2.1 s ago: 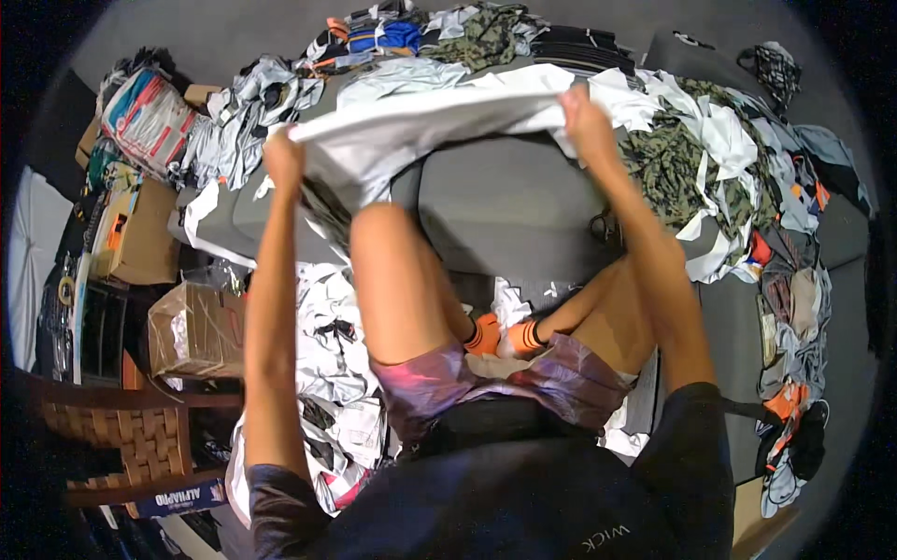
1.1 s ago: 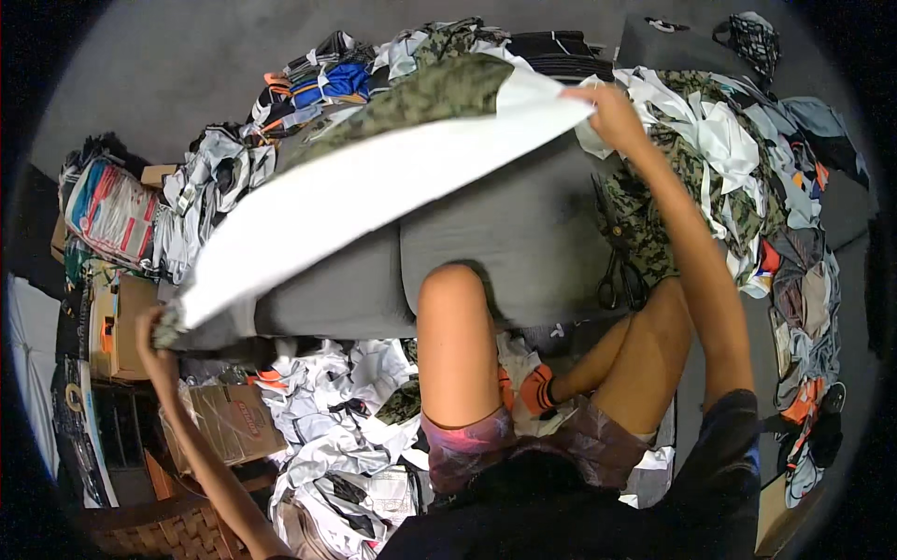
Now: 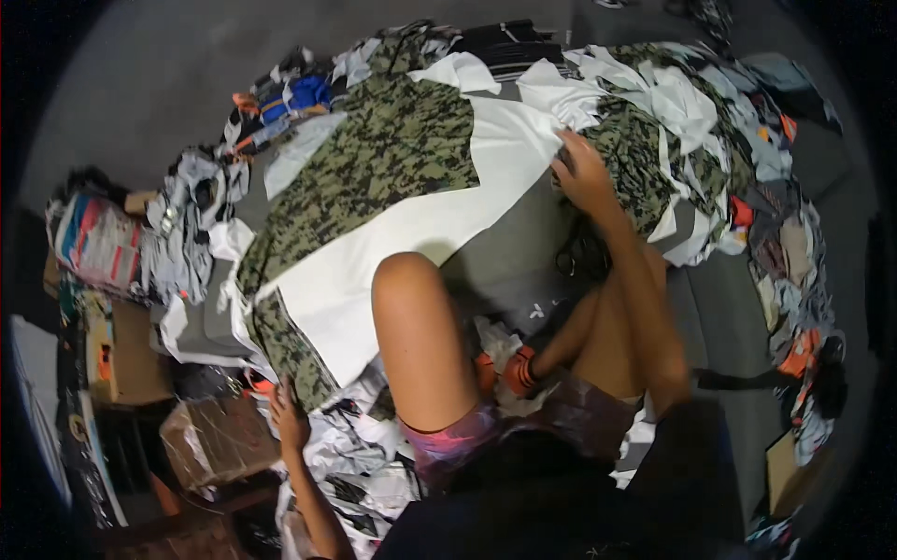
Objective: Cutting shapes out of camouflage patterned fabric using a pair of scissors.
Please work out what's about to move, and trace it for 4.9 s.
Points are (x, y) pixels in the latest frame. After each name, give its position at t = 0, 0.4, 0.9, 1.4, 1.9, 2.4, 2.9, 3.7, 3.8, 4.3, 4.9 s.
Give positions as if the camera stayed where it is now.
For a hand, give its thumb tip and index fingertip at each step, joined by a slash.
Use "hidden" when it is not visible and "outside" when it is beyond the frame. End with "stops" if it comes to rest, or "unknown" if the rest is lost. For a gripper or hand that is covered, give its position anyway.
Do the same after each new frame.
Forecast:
large black scissors: (579, 241) (592, 222) (518, 309) (495, 283) (497, 276) (498, 267) (497, 257) stops
left hand: (296, 415)/(286, 382) (395, 255)/(409, 220) (478, 176)/(498, 181) (520, 191)/(530, 175) (525, 192)/(536, 171) (487, 167)/(501, 159) (478, 202)/(509, 176) (479, 201)/(506, 166) (480, 197)/(507, 160) (480, 210)/(506, 174) (479, 211)/(504, 169)
right hand: (562, 167)/(558, 143) (584, 264)/(602, 254) (498, 342)/(497, 351) (474, 315)/(483, 335) (479, 303)/(492, 332) (479, 295)/(493, 327) (474, 282)/(495, 318) (477, 278)/(494, 314) stops

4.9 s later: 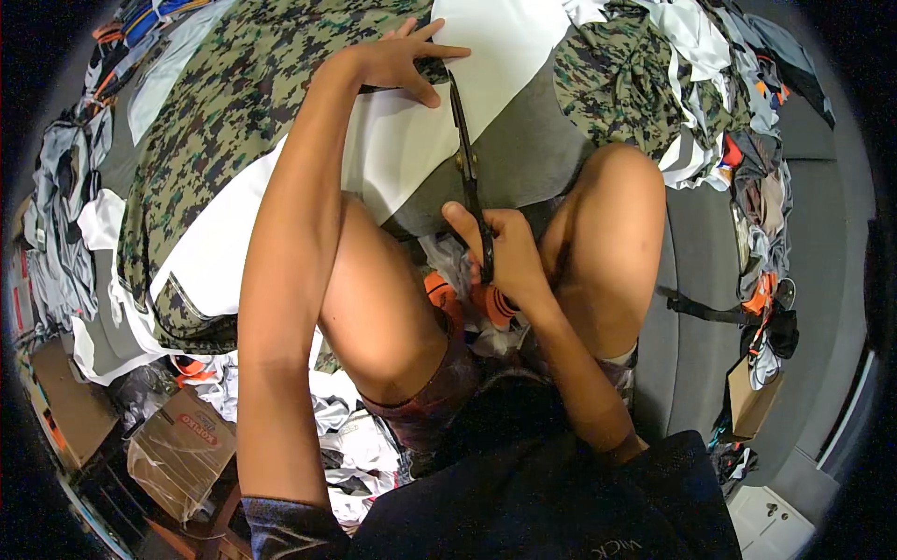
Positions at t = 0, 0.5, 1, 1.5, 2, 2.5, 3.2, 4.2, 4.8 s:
large black scissors: (468, 172) (472, 173) (470, 161) (475, 156) (476, 154) (477, 156) (478, 159) (470, 140) (469, 137)
left hand: (425, 105)/(461, 50) (430, 86)/(456, 37) (421, 97)/(450, 50) (422, 97)/(456, 47) (422, 100)/(452, 47) (416, 101)/(449, 48) (427, 86)/(442, 36) unknown
right hand: (452, 214)/(476, 255) (456, 214)/(480, 261) (456, 193)/(484, 243) (466, 186)/(499, 235) (467, 191)/(499, 234) (471, 190)/(503, 237) (471, 196)/(505, 243) (467, 166)/(492, 213) (463, 168)/(493, 215)

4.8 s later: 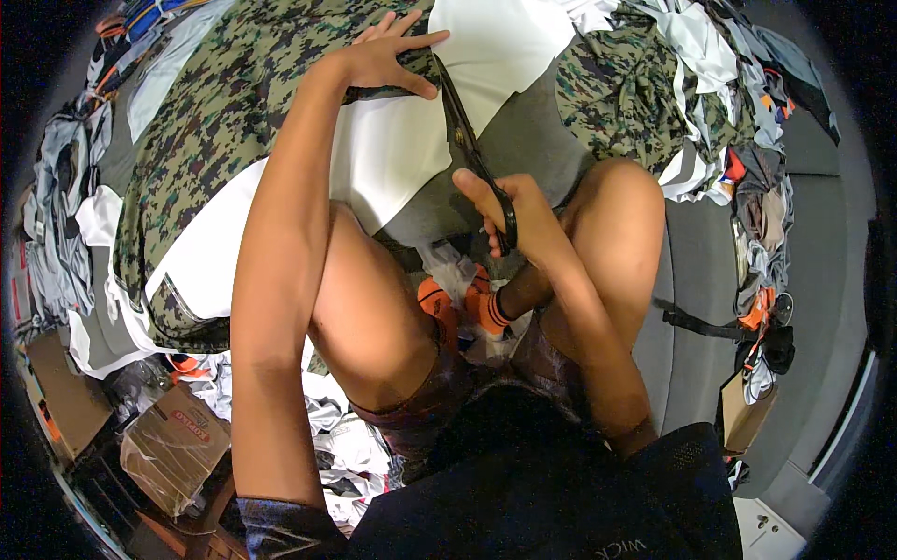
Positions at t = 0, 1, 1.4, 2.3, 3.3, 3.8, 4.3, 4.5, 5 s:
camouflage fabric sheet with white border: (276, 101) (263, 107) (257, 111) (256, 94) (303, 112) (361, 130) (329, 126) (268, 145) (334, 131)
large black scissors: (467, 147) (467, 151) (462, 179) (482, 46) (520, 61) (543, 50) (514, 65) (479, 48) (533, 71)
right hand: (460, 180)/(489, 227) (454, 187)/(490, 232) (455, 226)/(484, 268) (498, 102)/(504, 95) (519, 114)/(521, 113) (537, 122)/(540, 123) (519, 117)/(525, 118) (489, 107)/(495, 105) (544, 123)/(548, 124)

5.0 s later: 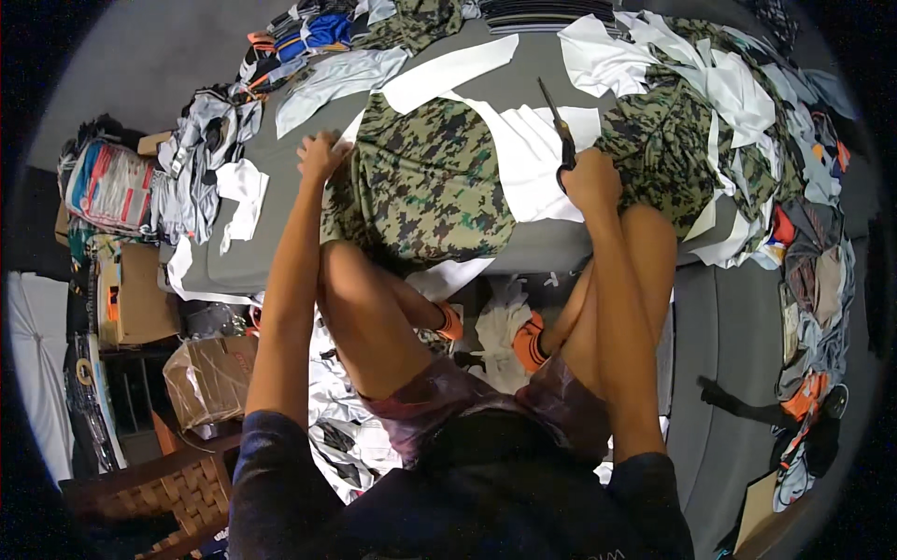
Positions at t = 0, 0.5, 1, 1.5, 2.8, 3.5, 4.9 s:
camouflage fabric sheet with white border: (421, 175) (387, 191) (400, 185) (381, 180) (398, 179) (399, 181) hidden
large black scissors: (562, 129) (540, 122) (543, 118) (579, 207) (539, 266) stops
left hand: (343, 139)/(329, 145) (294, 150)/(282, 151) (332, 92)/(325, 91) (486, 203)/(496, 189) (493, 224)/(519, 178) (479, 228)/(509, 183) unknown
right hand: (572, 175)/(579, 176) (553, 165)/(561, 169) (550, 157)/(561, 164) (582, 254)/(579, 276) (541, 319)/(572, 330) (539, 323)/(565, 333) (548, 315)/(574, 327)

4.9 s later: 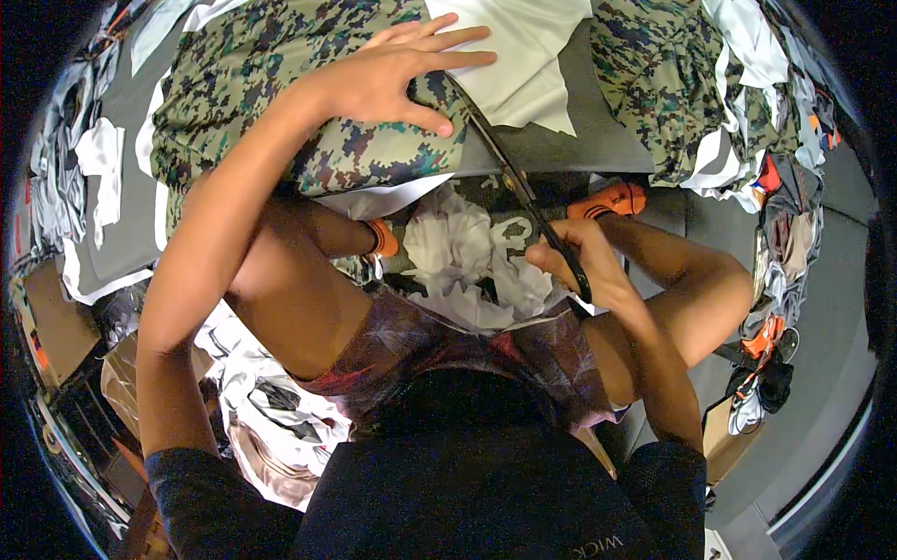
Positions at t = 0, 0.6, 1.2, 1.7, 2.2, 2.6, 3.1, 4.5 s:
large black scissors: (517, 185) (516, 185) (515, 189) (512, 193) (512, 194) (509, 200) (497, 171) hidden
right hand: (526, 258)/(557, 272) (525, 258)/(551, 272) (514, 260)/(551, 277) (511, 264)/(547, 283) (511, 267)/(547, 284) (511, 273)/(545, 294) (493, 238)/(528, 269) unknown

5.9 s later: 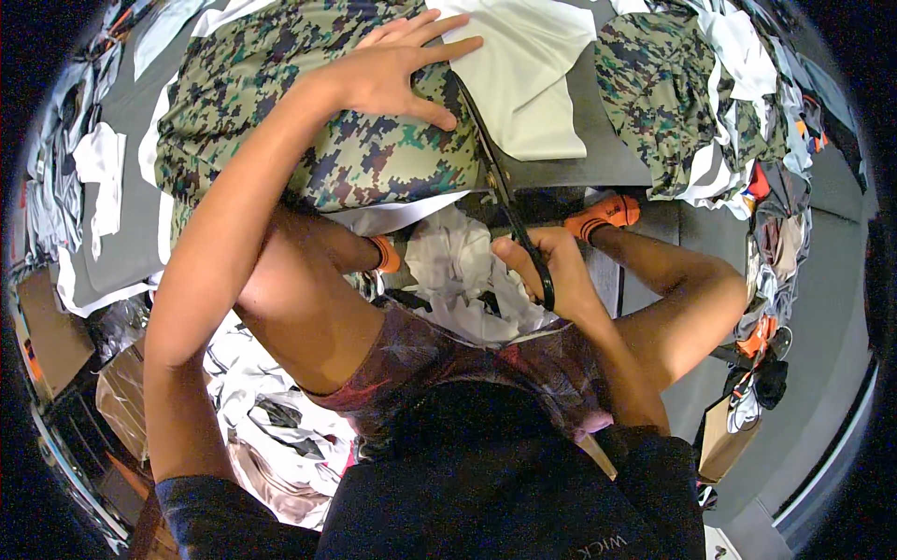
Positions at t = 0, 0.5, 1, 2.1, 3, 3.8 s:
large black scissors: (500, 188) (498, 189) (488, 173) (484, 167) (486, 176) (484, 179)
right hand: (493, 251)/(532, 281) (490, 257)/(526, 287) (477, 228)/(512, 267) (470, 227)/(513, 264) stops

